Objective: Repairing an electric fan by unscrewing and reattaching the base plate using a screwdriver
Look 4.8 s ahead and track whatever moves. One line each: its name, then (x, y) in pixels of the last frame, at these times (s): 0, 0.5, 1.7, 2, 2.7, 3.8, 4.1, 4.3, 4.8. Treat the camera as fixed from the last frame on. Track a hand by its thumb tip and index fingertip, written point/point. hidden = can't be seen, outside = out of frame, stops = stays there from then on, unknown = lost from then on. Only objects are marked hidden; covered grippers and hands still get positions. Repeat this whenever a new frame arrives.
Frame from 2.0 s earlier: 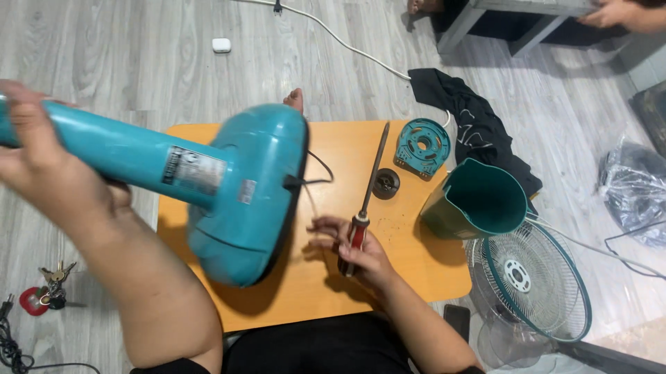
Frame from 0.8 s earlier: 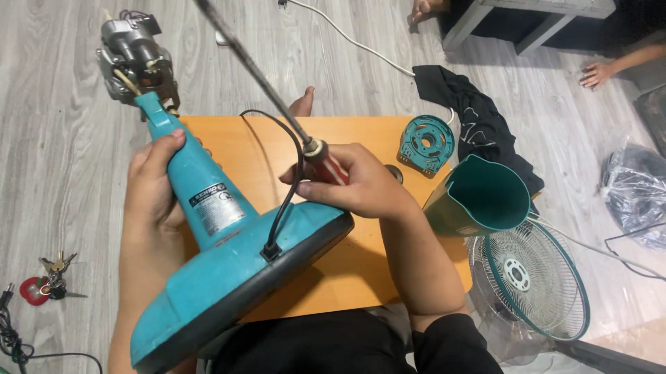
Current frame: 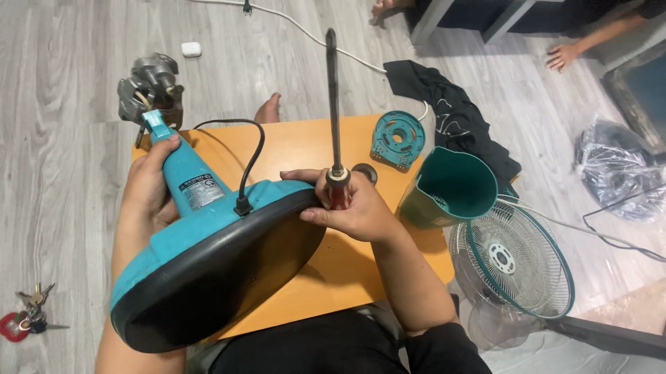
teal electric fan body with black base plate: (208, 229) (205, 223) (193, 258) (199, 249) (196, 261) (192, 253) (206, 241) (212, 226) (217, 224)
screwdriver with stars-and-stripes handle: (337, 162) (356, 159) (344, 203) (311, 201) (245, 171) (339, 167) (339, 231) (349, 249) (382, 274)
left hand: (175, 137)/(173, 154) (187, 130)/(181, 148) (160, 186)/(96, 172) (159, 182)/(104, 176) (157, 203)/(124, 195) (192, 294)/(203, 247) (212, 263)/(219, 170) (218, 246)/(243, 175) (200, 282)/(216, 194)
right hand: (302, 219)/(332, 211) (310, 203)/(339, 198) (292, 233)/(319, 238) (256, 248)/(287, 237) (200, 234)/(237, 215) (305, 203)/(315, 200) (354, 268)/(346, 237) (369, 276)/(371, 246) (425, 285)/(464, 263)

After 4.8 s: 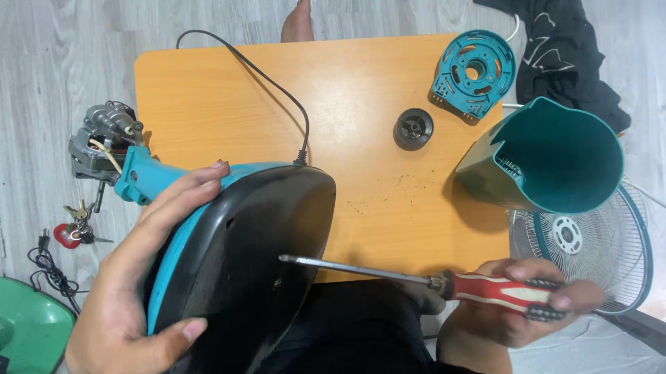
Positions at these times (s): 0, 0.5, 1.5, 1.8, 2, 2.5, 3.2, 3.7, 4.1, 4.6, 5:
teal electric fan body with black base plate: (224, 244) (223, 246) (230, 251) (228, 252) (226, 259) stops
screwdriver with stars-and-stripes handle: (435, 282) (413, 285) (401, 305) (399, 299) (399, 291) (420, 261) (415, 270) (415, 284) (421, 271) (419, 281) (424, 263)
left hand: (202, 332)/(221, 196) (206, 336)/(226, 202) (212, 341)/(235, 202) (210, 344)/(237, 201) (214, 349)/(238, 201) (210, 357)/(240, 199) (215, 348)/(243, 194) (216, 347)/(241, 194) (215, 345)/(243, 192) (213, 343)/(242, 190) (214, 339)/(242, 191)
right hand: (492, 311)/(558, 300) (472, 357)/(560, 330) (512, 354)/(513, 328) (532, 340)/(508, 324) (544, 343)/(522, 319) (560, 364)/(606, 273) (541, 373)/(568, 306) outside/(624, 340) outside/(608, 317) outside/(629, 333) (547, 339)/(631, 340)

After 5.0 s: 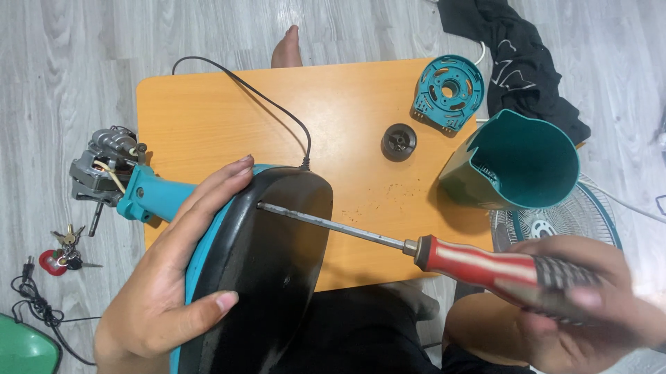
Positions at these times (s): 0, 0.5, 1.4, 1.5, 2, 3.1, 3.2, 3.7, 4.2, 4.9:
screwdriver with stars-and-stripes handle: (412, 247) (408, 260) (404, 257) (405, 246) (397, 250) (385, 267) (388, 257) (398, 246) (406, 256) (431, 272)
left hand: (231, 306)/(253, 181) (232, 306)/(253, 180) (230, 309)/(250, 180) (232, 307)/(251, 179) (233, 299)/(247, 176) (225, 301)/(240, 175) (223, 301)/(239, 176) (233, 299)/(246, 175) (221, 295)/(244, 173) (222, 304)/(245, 186)
right hand: (522, 306)/(584, 292) (500, 326)/(556, 302) (483, 344)/(581, 308) (510, 326)/(551, 279) (516, 316)/(531, 273) (455, 332)/(552, 347) (487, 344)/(531, 304) (500, 307)/(527, 272) (476, 310)/(540, 316) (516, 315)/(576, 305)

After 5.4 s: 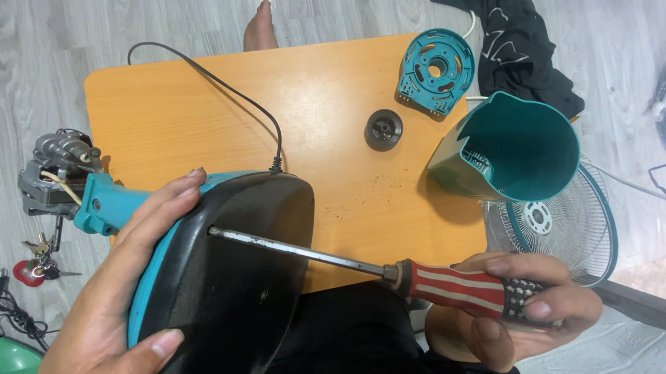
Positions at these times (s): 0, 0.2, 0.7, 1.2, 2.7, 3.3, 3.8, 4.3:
teal electric fan body with black base plate: (203, 251) (202, 251) (203, 253) (207, 263) (206, 269) stops
screwdriver with stars-and-stripes handle: (390, 273) (390, 276) (386, 299) (377, 294) (393, 256) (386, 271) (392, 278) (382, 281)
left hand: (186, 339)/(202, 200) (186, 339)/(203, 199) (188, 337)/(206, 202) (195, 336)/(212, 204) (200, 345)/(214, 208) (201, 337)/(216, 201) stops
right hand: (478, 312)/(542, 300) (478, 323)/(546, 315) (500, 354)/(500, 301) (515, 319)/(499, 320) (539, 319)/(555, 266) (529, 345)/(519, 287) (520, 352)/(618, 337) (536, 338)/(510, 299)

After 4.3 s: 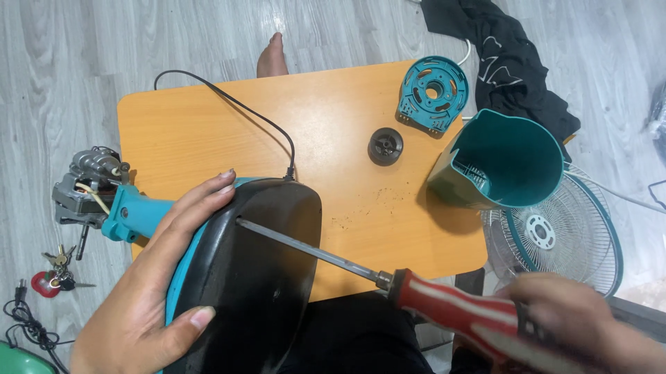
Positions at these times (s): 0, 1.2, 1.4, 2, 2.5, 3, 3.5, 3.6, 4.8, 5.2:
screwdriver with stars-and-stripes handle: (384, 280) (389, 284) (391, 276) (404, 276) (388, 280) (382, 291) (385, 281) (386, 278) (379, 264) (380, 266)
left hand: (218, 311)/(233, 195) (214, 314)/(233, 193) (211, 315)/(230, 194) (205, 323)/(224, 200) (207, 324)/(228, 201) (213, 321)/(235, 201) (219, 317)/(239, 198) (220, 318)/(238, 201) (213, 319)/(230, 202) (217, 310)/(230, 197)
right hand: (531, 335)/(505, 297) (522, 318)/(487, 287) (508, 347)/(523, 294) (468, 332)/(545, 298) (497, 330)/(500, 284) (535, 288)/(494, 299) (509, 346)/(525, 322) (505, 338)/(514, 293) (518, 332)/(531, 292) (506, 353)/(536, 314)

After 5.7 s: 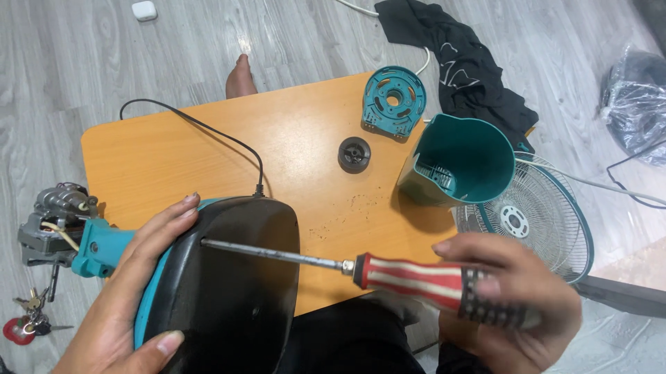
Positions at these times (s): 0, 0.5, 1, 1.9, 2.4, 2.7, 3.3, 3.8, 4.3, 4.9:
screwdriver with stars-and-stripes handle: (349, 267) (352, 273) (357, 279) (361, 257) (409, 263) (395, 271) (370, 255) (362, 283) (347, 288) (337, 297)
left hand: (187, 338)/(201, 219) (189, 330)/(202, 217) (190, 332)/(204, 218) (187, 339)/(203, 220) (187, 342)/(197, 226) (190, 347)/(195, 233) (190, 342)/(195, 235) (197, 346)/(199, 229) stops
right hand: (468, 328)/(493, 286) (453, 328)/(505, 274) (494, 343)/(464, 286) (447, 296)/(503, 279) (511, 294)/(569, 265) (508, 291)/(552, 258) (477, 268)/(515, 238) (437, 325)/(519, 309) (430, 341)/(505, 321) (440, 339)/(469, 311)

